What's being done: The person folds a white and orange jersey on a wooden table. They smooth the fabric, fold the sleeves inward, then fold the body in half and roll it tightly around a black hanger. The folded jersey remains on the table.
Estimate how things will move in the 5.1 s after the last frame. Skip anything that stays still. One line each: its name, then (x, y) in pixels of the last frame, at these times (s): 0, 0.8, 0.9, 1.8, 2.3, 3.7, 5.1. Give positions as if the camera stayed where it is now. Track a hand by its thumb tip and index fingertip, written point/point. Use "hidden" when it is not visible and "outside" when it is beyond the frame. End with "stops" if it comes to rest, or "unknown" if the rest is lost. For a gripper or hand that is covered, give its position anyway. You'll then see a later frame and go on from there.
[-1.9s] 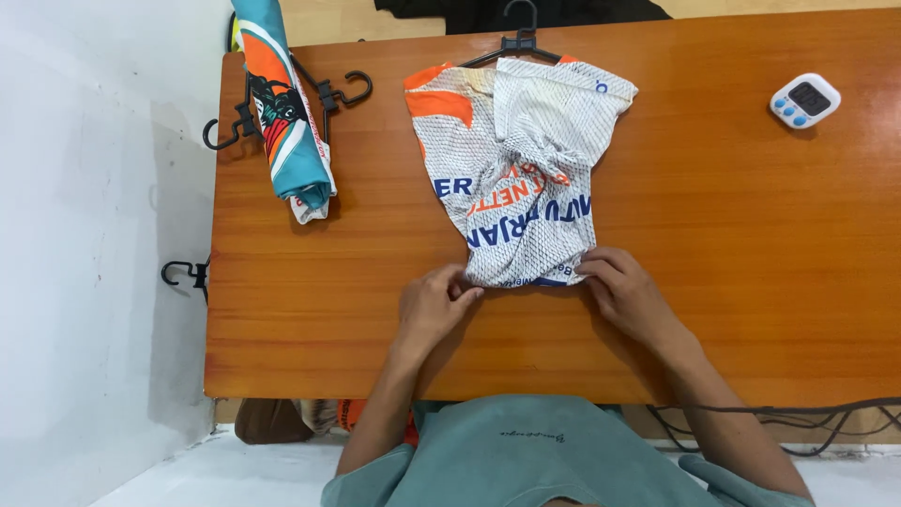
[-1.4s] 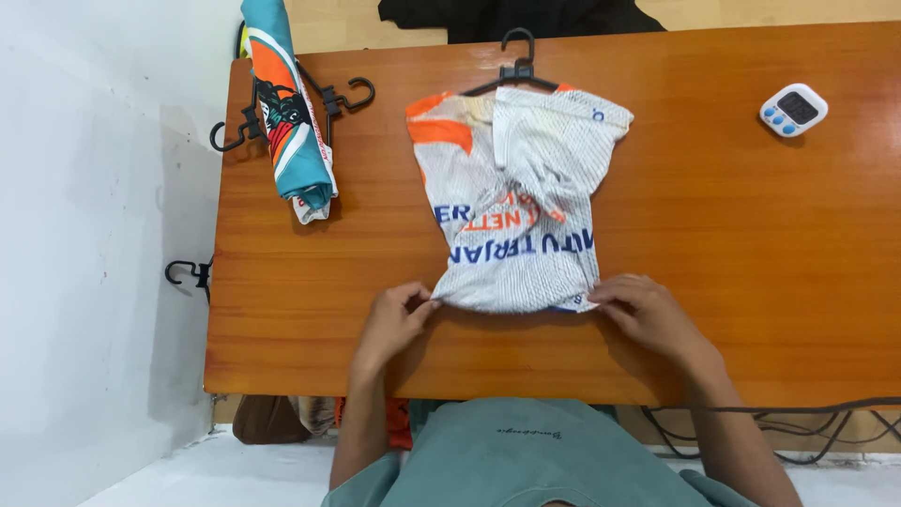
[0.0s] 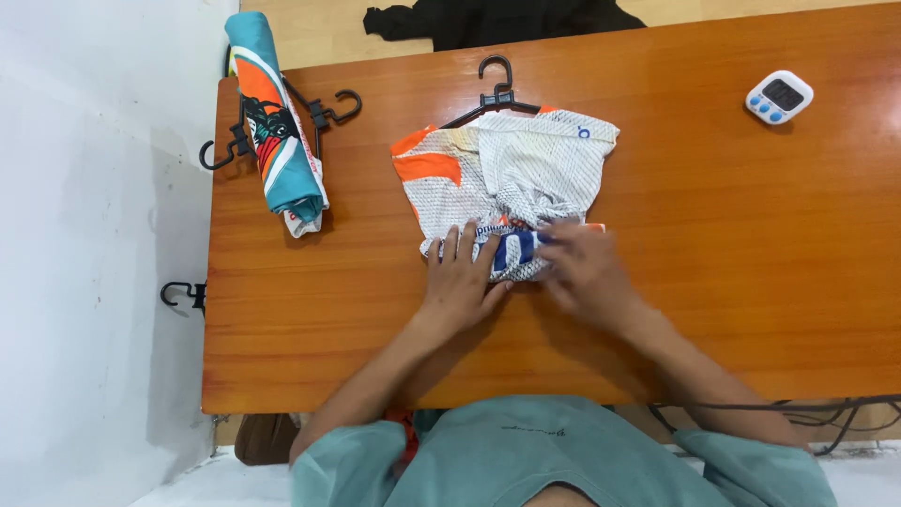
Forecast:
left hand: (509, 285)/(495, 236) (460, 256)/(459, 219) (455, 249)/(455, 216) (464, 247)/(457, 220) (471, 255)/(456, 240) (446, 251)/(432, 261) (439, 229)/(438, 211)
right hand: (540, 274)/(539, 255) (571, 270)/(563, 225) (579, 257)/(570, 223) (580, 244)/(581, 215) (581, 251)/(587, 229) (578, 269)/(581, 251) (567, 220)/(583, 203)

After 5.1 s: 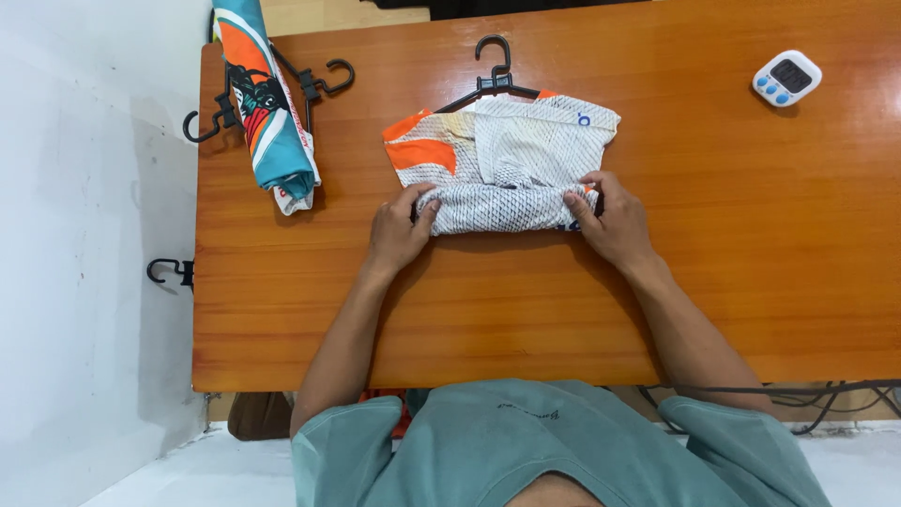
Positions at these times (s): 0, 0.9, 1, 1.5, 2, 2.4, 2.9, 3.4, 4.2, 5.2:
white and orange jersey on a black hanger: (503, 163) (507, 170) (506, 172) (498, 166) (498, 168) (500, 167) (501, 160) (506, 176) (498, 183) (496, 183)
left hand: (435, 206)/(434, 188) (463, 214)/(457, 201) (465, 213)/(458, 201) (482, 228)/(497, 198) (510, 241)/(508, 191) (473, 228)/(475, 188) (431, 219)/(440, 188) (415, 194)/(416, 210) (471, 234)/(460, 205) (470, 234)/(464, 206)
right hand: (567, 198)/(583, 181) (572, 199)/(587, 224) (567, 199)/(575, 197) (495, 249)/(495, 203) (524, 236)/(524, 188) (544, 233)/(540, 186) (571, 212)/(577, 175) (594, 173)/(585, 169) (584, 210)/(607, 185) (599, 236)/(600, 236)

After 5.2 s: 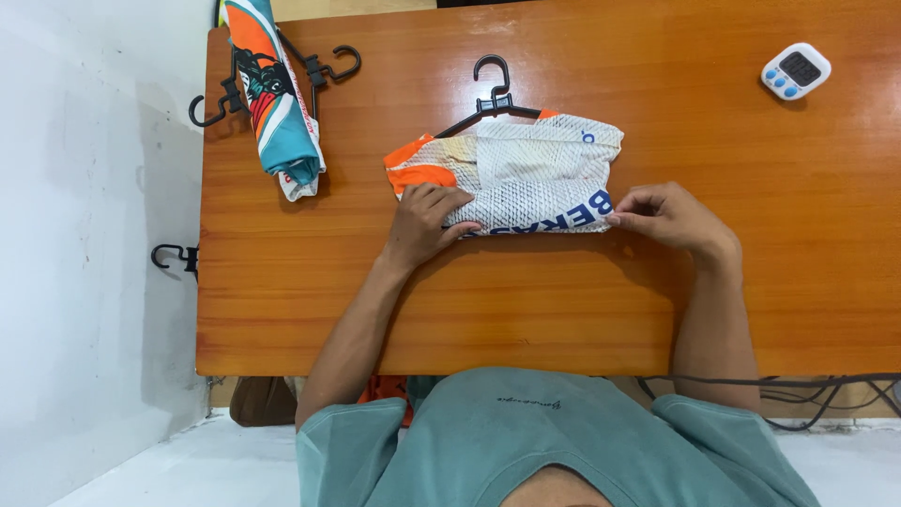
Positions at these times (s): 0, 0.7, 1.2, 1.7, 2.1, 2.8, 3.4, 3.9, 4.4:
white and orange jersey on a black hanger: (505, 175) (506, 170) (514, 182) (523, 180) (516, 179) (529, 192) (533, 204) (534, 204) (541, 231)
left hand: (478, 226)/(472, 197) (513, 236)/(505, 194) (523, 200)/(487, 202) (519, 175)/(498, 154) (501, 223)/(494, 170) (536, 221)/(519, 176) (535, 218)/(505, 198) (532, 217)/(509, 180) (536, 252)/(528, 191)
right hand: (609, 230)/(610, 230) (563, 229)/(559, 193) (573, 194)/(576, 176) (562, 207)/(557, 182) (590, 182)/(569, 171) (558, 223)/(579, 161) (583, 197)/(585, 174) (570, 207)/(576, 176) (579, 247)/(583, 191)

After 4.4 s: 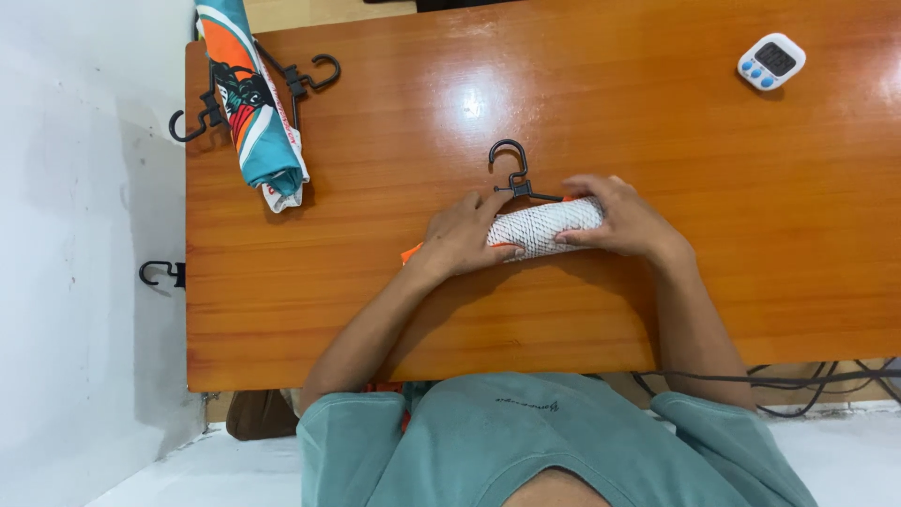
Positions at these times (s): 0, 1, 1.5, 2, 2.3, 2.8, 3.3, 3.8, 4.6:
white and orange jersey on a black hanger: (524, 230) (521, 174) (531, 172) stops
left hand: (519, 251)/(509, 191) (490, 190)/(482, 175) (492, 197)/(480, 159) (503, 199)/(486, 163) stops
right hand: (562, 244)/(564, 189) (542, 202)/(543, 167) (566, 189)/(570, 156) (609, 156)/(615, 132) (544, 195)/(547, 164) (594, 170)/(596, 143) (607, 156)/(622, 124) (595, 178)/(606, 140) (625, 164)/(644, 123)

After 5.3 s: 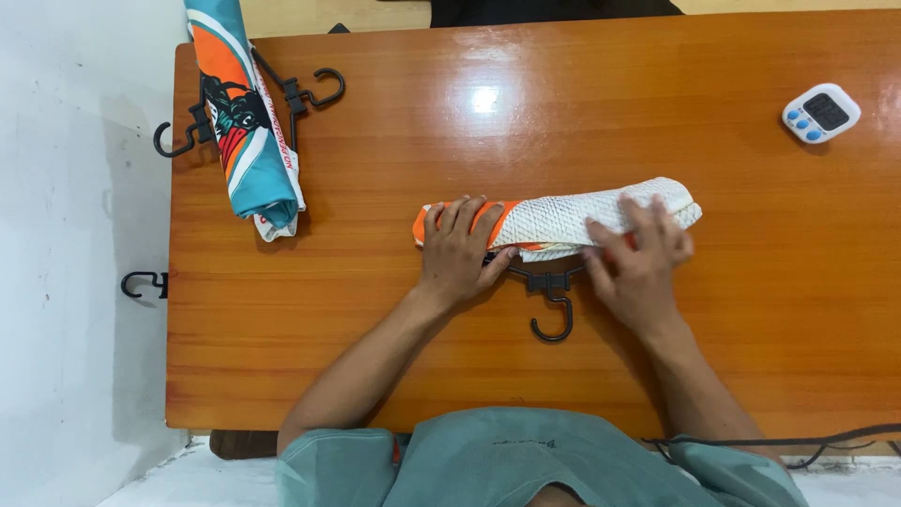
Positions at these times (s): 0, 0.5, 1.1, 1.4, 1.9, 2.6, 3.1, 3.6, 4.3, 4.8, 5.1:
white and orange jersey on a black hanger: (556, 223) (556, 223) (550, 203) (562, 211) (593, 265) (637, 241) (608, 229) (551, 199) (538, 174) (562, 170) (552, 168)
left hand: (515, 249)/(501, 206) (517, 257)/(503, 208) (505, 252)/(483, 206) (514, 244)/(483, 217) (526, 278)/(515, 232) (544, 292)/(541, 242) (569, 285)/(586, 284) (471, 195)/(478, 195) (434, 176)/(446, 179) (436, 175)/(449, 171) (415, 168)/(431, 166)
right hand: (586, 253)/(590, 226) (639, 224)/(649, 192) (643, 222)/(673, 173) (669, 226)/(709, 182) (658, 242)/(674, 208) (649, 235)/(650, 220) (652, 207)/(646, 199) (519, 279)/(524, 242) (546, 268)/(550, 239) (660, 208)/(675, 200) (682, 213)/(705, 182)

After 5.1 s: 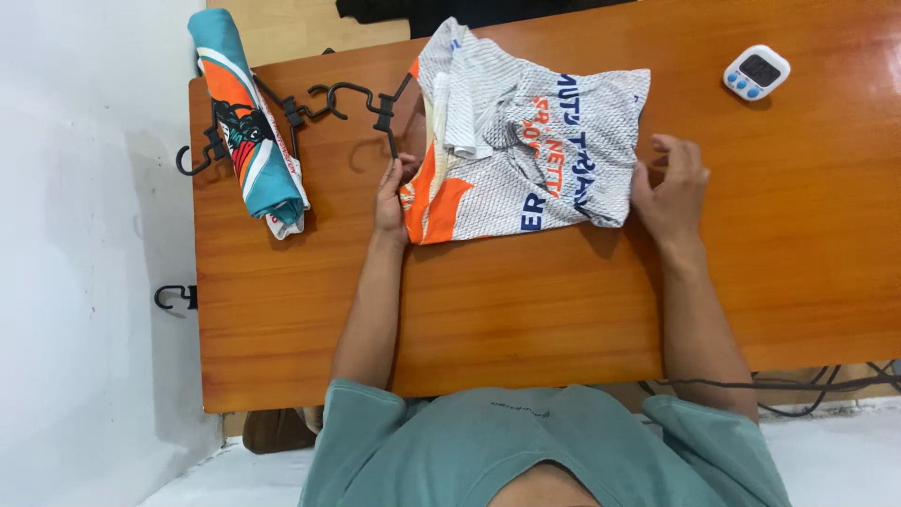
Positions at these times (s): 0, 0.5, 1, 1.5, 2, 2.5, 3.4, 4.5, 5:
white and orange jersey on a black hanger: (518, 145) (509, 138) (509, 141) (516, 143) (540, 141) (535, 144) stops
left hand: (398, 161)/(412, 158) (387, 155)/(403, 149) (389, 156)/(407, 153) (396, 165)/(412, 148) stops
right hand: (639, 169)/(652, 138) (622, 189)/(619, 175) (621, 168)/(617, 175) (605, 186)/(614, 150) (712, 143)/(722, 118) (622, 182)/(647, 149) (579, 210)/(573, 179) (600, 190)/(595, 184) (573, 205)/(567, 199)

